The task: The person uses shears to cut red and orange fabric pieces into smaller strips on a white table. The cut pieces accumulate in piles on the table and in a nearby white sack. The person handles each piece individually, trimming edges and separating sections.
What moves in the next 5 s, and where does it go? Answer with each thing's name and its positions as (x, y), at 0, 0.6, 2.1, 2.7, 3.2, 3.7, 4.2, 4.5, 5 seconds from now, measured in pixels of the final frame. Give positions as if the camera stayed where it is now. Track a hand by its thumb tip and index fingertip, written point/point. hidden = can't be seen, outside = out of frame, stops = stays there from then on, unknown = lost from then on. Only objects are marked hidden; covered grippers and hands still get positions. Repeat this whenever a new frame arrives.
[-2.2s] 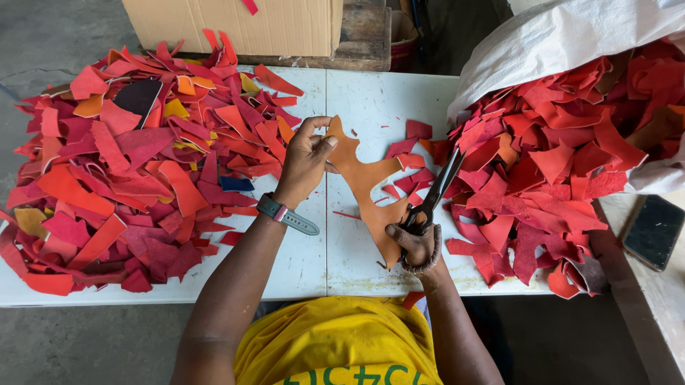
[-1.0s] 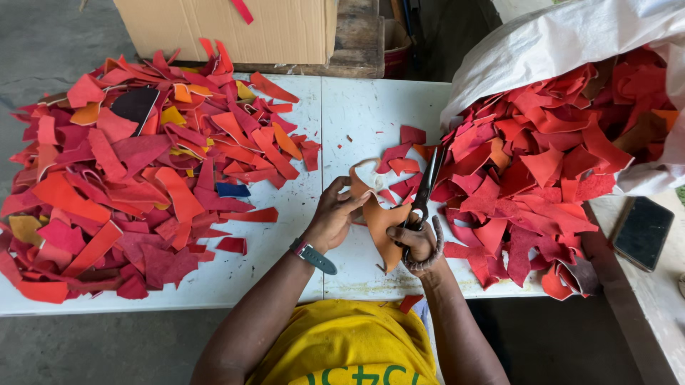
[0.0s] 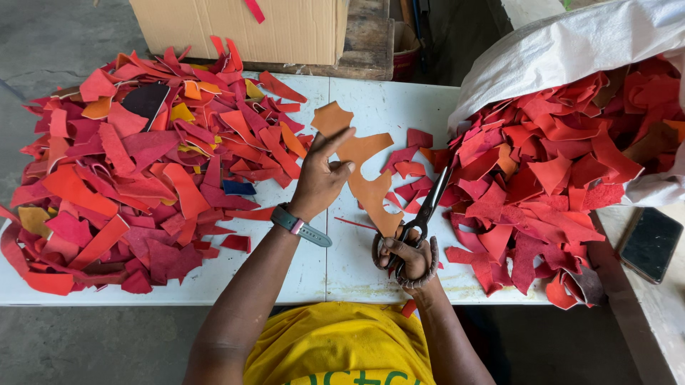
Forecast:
black metal shears: (426, 211) (427, 214) (418, 227) (374, 207) (378, 213) (419, 199) (424, 202) (415, 225) (444, 197)
large irregular tan leather scrap: (355, 156) (352, 156) (335, 145) (350, 164) (357, 180) (366, 197) (378, 190) (357, 161) (377, 200)
left hand: (349, 163)/(352, 127) (337, 150)/(338, 119) (341, 158)/(321, 133) (359, 174)/(337, 153) (362, 183)/(342, 159) (370, 219)/(374, 185) (371, 192)/(372, 166) (352, 184)/(347, 126) (368, 224)/(377, 176)
right hand: (389, 241)/(387, 245) (383, 239)/(383, 251) (392, 244)/(387, 254) (360, 230)/(356, 237) (362, 234)/(364, 252) (375, 217)/(374, 208) (372, 214)/(368, 219) (394, 238)/(386, 253) (403, 204)/(401, 199)

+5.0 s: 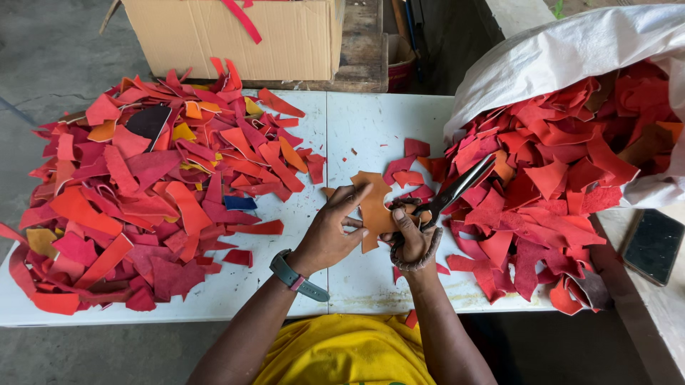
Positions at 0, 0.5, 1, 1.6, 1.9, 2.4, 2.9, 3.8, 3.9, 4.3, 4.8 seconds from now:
black metal shears: (440, 202) (442, 195) (375, 243) (372, 235) (374, 234) (375, 234) stops
large irregular tan leather scrap: (374, 207) (370, 199) (356, 166) (362, 170) (366, 172) (360, 181) (371, 181) (368, 193) (371, 196) (373, 205) (372, 204)
left hand: (365, 231)/(372, 184) (363, 222)/(370, 177) (350, 189)/(353, 147) (358, 196)/(366, 147) (363, 200)/(368, 152) (366, 200)/(371, 158) (373, 205)/(379, 160) (369, 201)/(372, 166) (367, 205)/(372, 166) (371, 221)/(376, 177) (369, 217)/(373, 179)
right hand: (400, 210)/(397, 205) (409, 204)/(407, 204) (361, 264)/(360, 258) (358, 248)/(358, 246) (360, 250)/(360, 255) (362, 249)/(360, 254) (367, 248)/(365, 247) (363, 249)/(362, 254) (364, 248)/(362, 253) (363, 248)/(362, 251) (361, 250)/(361, 262)

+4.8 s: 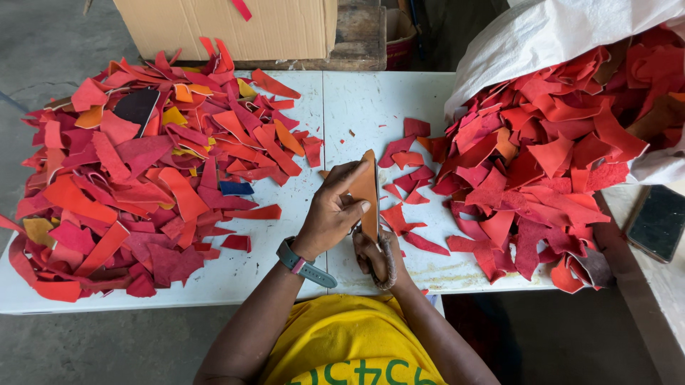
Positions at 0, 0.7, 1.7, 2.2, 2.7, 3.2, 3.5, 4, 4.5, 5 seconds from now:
black metal shears: (378, 219) (385, 225) (455, 211) (480, 204) (482, 206) (400, 224) (405, 221) (404, 215) (402, 219) (386, 218)
large irregular tan leather scrap: (366, 190) (347, 194) (344, 160) (273, 143) stops
small tan leather offcut: (392, 185) (392, 185) (392, 185) (392, 185) (367, 174) (389, 181) (396, 192) (392, 200) (353, 163) (371, 170)
left hand: (366, 205)/(368, 165) (333, 203)/(357, 190) (341, 167)/(348, 161) (330, 214)/(332, 190) (358, 180)/(345, 153) (385, 187)/(387, 172) (397, 201)/(399, 184) (400, 206)/(392, 178) (352, 175)/(356, 154) (376, 185)/(375, 166)
right hand: (359, 238)/(360, 250) (377, 249)/(375, 252) (435, 232)/(434, 250) (463, 221)/(462, 235) (460, 223)/(458, 237) (387, 249)/(385, 251) (391, 240)/(384, 237) (389, 236)/(388, 251) (384, 244)/(383, 247) (374, 244)/(370, 237)

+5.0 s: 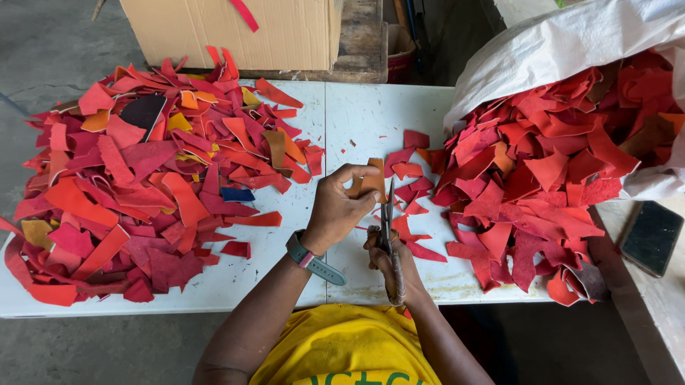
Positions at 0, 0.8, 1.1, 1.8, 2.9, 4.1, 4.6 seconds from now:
black metal shears: (386, 227) (420, 225) (418, 223) (419, 223) (429, 215) (415, 225) (414, 222)
small tan leather offcut: (374, 180) (283, 132) (262, 137) stops
curved forked tan leather offcut: (349, 190) (349, 190) (349, 190) (347, 174) (372, 215) (331, 176) (325, 173)
left hand: (378, 194)/(377, 175) (298, 136)/(280, 112) (339, 207)/(332, 196) (341, 186)/(339, 182) (373, 206)/(378, 191) (329, 164)/(340, 157) (320, 162)/(329, 156)
right hand: (374, 252)/(369, 246) (402, 241)/(398, 253) (401, 237)/(399, 253) (399, 238)/(398, 253) (382, 234)/(391, 224) (383, 243)/(383, 253) (378, 241)/(377, 246)

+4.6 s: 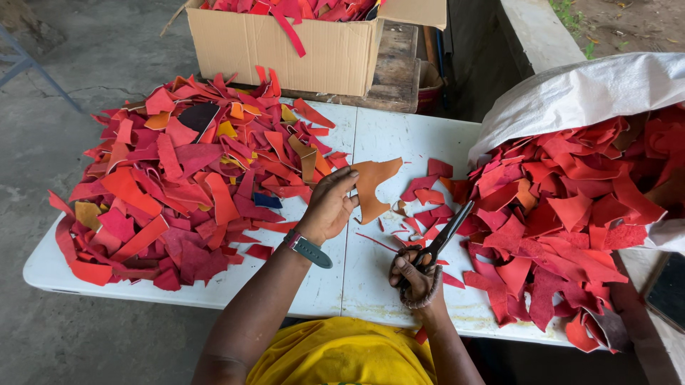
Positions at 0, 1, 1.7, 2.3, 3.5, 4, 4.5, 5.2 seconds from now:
black metal shears: (438, 244) (443, 211) (451, 214) (396, 256) (400, 265) (398, 243) (397, 239) (413, 241)
curved forked tan leather offcut: (370, 184) (384, 220) (383, 219) (384, 192) (374, 199) (395, 173) (396, 172) (410, 211)
left hand: (354, 176)/(362, 171) (369, 219)/(388, 194) (369, 208)/(379, 183) (376, 194)/(376, 166) (364, 192)/(378, 146) (391, 207)/(395, 182) (394, 204)/(397, 173) (408, 234)/(413, 197)
right hand: (400, 258)/(399, 263) (406, 237)/(410, 234) (410, 243)/(418, 229) (384, 278)/(380, 269) (395, 289)/(390, 281) (384, 267)/(379, 267) (384, 260)/(382, 265) (394, 258)/(392, 265)

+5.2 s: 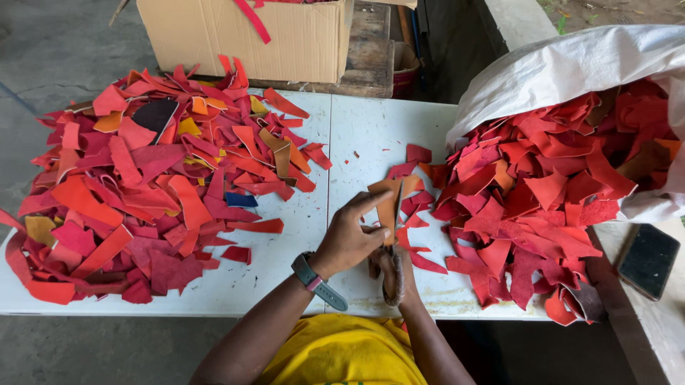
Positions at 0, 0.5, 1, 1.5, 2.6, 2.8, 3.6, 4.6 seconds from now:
black metal shears: (394, 230) (400, 227) (484, 225) (487, 228) (424, 225) (415, 222) (417, 220) (444, 221)
curved forked tan leather offcut: (387, 201) (393, 207) (262, 147) stops
small pointed red leather scrap: (405, 238) (405, 238) (405, 238) (407, 234) (373, 217) (372, 220) (370, 206) (384, 231)
left hand: (386, 225)/(389, 186) (394, 232)/(397, 193) (323, 216)/(308, 185) (390, 239)/(396, 240) (369, 220)/(363, 207) (371, 217)/(363, 209) (372, 205)/(373, 189) (375, 237)/(371, 216)
right hand: (376, 249)/(374, 257) (382, 247)/(382, 264) (461, 236)/(457, 251) (469, 236)/(462, 249) (380, 250)/(384, 242) (375, 248)/(379, 239) (390, 244)/(387, 249) (404, 236)/(402, 243)

